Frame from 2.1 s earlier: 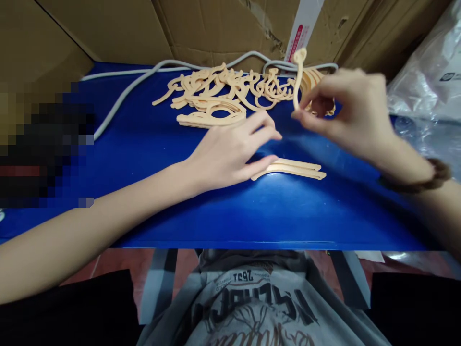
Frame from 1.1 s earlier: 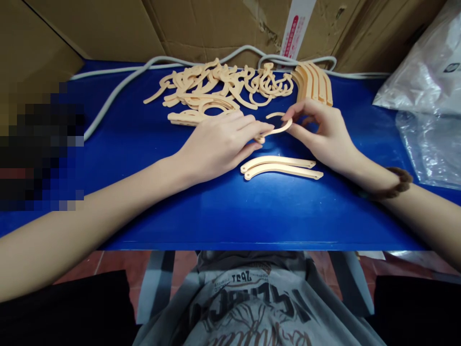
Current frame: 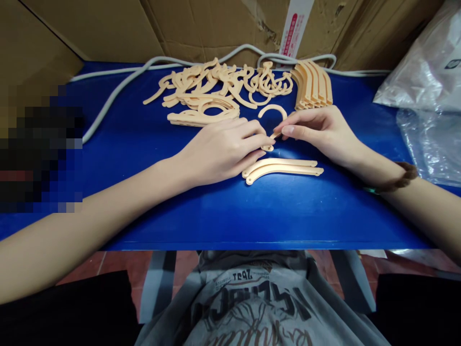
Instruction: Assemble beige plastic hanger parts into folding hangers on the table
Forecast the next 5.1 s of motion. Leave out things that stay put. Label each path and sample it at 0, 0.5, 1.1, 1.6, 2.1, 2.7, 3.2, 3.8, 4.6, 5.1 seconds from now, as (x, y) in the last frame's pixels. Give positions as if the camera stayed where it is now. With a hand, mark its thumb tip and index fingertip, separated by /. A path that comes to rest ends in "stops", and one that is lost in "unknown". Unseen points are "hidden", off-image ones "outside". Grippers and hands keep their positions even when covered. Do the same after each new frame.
beige plastic hanger hook: (283, 115) (286, 114) (288, 109) (288, 112) (289, 111) (300, 109) (299, 103) (302, 101) (301, 104) (298, 108)
beige curved hanger arm: (284, 169) (284, 170) (295, 163) (232, 143) (222, 145) (232, 147) (239, 146) (241, 141) stops
left hand: (262, 148)/(269, 146) (270, 175)/(259, 171) (273, 146)/(266, 145) (260, 109)/(250, 125) (256, 144)/(242, 152) (255, 148)/(251, 151) (261, 148)/(264, 148) (260, 143)/(266, 141) (261, 142)/(266, 140) (263, 145)/(269, 141)
right hand: (275, 133)/(273, 133) (277, 125)/(276, 129) (279, 118)/(279, 126) (278, 119)/(279, 126) (276, 131)/(281, 124) (280, 124)/(282, 109) (281, 126)/(283, 116) (282, 126)/(285, 120) (282, 132)/(286, 126) (281, 138)/(283, 132)

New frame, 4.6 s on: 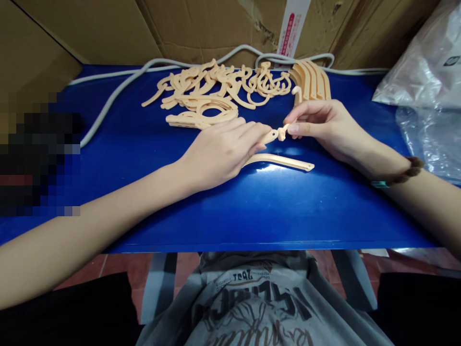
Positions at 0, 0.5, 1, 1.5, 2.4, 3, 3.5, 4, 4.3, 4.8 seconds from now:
beige plastic hanger hook: (299, 104) (296, 108) (295, 112) stops
beige curved hanger arm: (240, 141) (241, 140) (239, 137) (236, 134) (230, 134) stops
left hand: (259, 142)/(264, 140) (261, 145)/(268, 141) (264, 148)/(271, 138) (260, 145)/(267, 135) (256, 142)/(256, 139) (257, 142)/(255, 141) (255, 143)/(256, 143) (257, 145)/(254, 143) stops
right hand: (280, 133)/(284, 126) (279, 138)/(282, 132) (282, 140)/(279, 137) (279, 141)/(279, 138) (272, 142)/(277, 136) (273, 144)/(279, 138) (272, 144)/(279, 138) (271, 143)/(279, 139) (270, 144)/(279, 138) (269, 148)/(278, 141)

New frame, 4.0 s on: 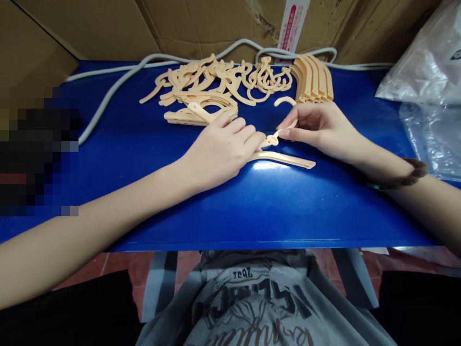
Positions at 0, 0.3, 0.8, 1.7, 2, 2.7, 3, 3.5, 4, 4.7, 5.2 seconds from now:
beige plastic hanger hook: (295, 109) (295, 109) (295, 109) (297, 110) (298, 109) (299, 109) (301, 104) (302, 103) (287, 122) (285, 136) (284, 140)
beige curved hanger arm: (230, 133) (231, 133) (231, 132) (230, 129) (229, 130) (216, 142) (215, 139) (240, 151) (249, 155) (268, 166) (270, 167)
left hand: (258, 142)/(255, 140) (256, 142)/(254, 141) (255, 140)/(253, 142) (251, 138)/(266, 134) (255, 141)/(268, 131) (254, 142)/(258, 141) (256, 141)/(258, 138) (264, 152)/(266, 148) (265, 162)/(264, 156) (263, 155)/(276, 153) (263, 161)/(276, 147)
right hand: (271, 141)/(280, 136) (271, 141)/(280, 136) (270, 145)/(279, 138) (273, 143)/(278, 141) (272, 144)/(278, 140) (270, 140)/(268, 139) (272, 144)/(263, 138) (287, 129)/(285, 142) (292, 143)/(293, 160) (287, 153)/(302, 162) (287, 156)/(301, 165)

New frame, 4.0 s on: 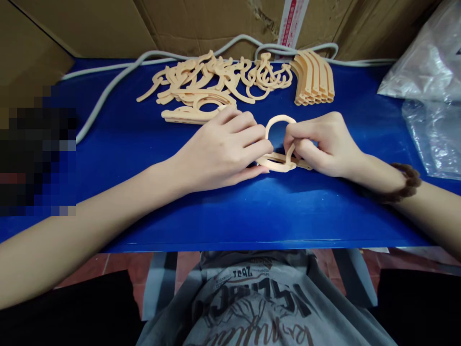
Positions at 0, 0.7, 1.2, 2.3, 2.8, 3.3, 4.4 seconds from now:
beige plastic hanger hook: (287, 120) (285, 134) (284, 139) (278, 129) (277, 110) (267, 106) (270, 117)
beige curved hanger arm: (249, 154) (267, 165) (270, 167) (270, 153) (270, 155) (272, 156) (275, 151)
left hand: (265, 160)/(263, 155) (262, 154)/(275, 151) (263, 160)/(275, 146) (260, 148)/(261, 151) (274, 131)/(253, 130) (264, 128)/(259, 124) (267, 148)/(256, 148)
right hand: (291, 141)/(293, 159) (286, 152)/(303, 161) (287, 154)/(301, 164) (276, 135)/(288, 145) (268, 137)/(292, 142) (270, 133)/(294, 138) (274, 126)/(287, 139)

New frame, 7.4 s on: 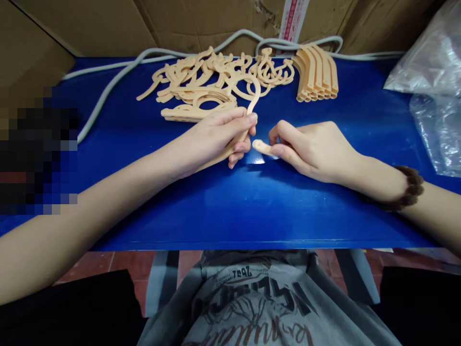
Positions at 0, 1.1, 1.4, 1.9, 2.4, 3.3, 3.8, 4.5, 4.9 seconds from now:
beige plastic hanger hook: (257, 88) (270, 105) (273, 107) (274, 111) (277, 117) stops
beige curved hanger arm: (225, 154) (225, 160) (226, 160) (225, 162) (225, 163) (227, 166) stops
beige curved hanger arm: (290, 152) (305, 133) (307, 131) (305, 130) (302, 134) (302, 137) stops
left hand: (267, 121)/(252, 134) (276, 134)/(267, 145) (272, 137)/(266, 142) (266, 139)/(270, 141) (266, 144)/(263, 143) (275, 150)/(264, 147) (275, 153)/(263, 150) (276, 153)/(258, 151) (267, 152)/(257, 151)
right hand: (267, 147)/(266, 146) (267, 147)/(265, 142) (268, 147)/(268, 139) (268, 150)/(267, 139) (267, 156)/(265, 145) (267, 154)/(266, 148) (267, 157)/(269, 149) (266, 162)/(264, 151) (267, 163)/(267, 153)

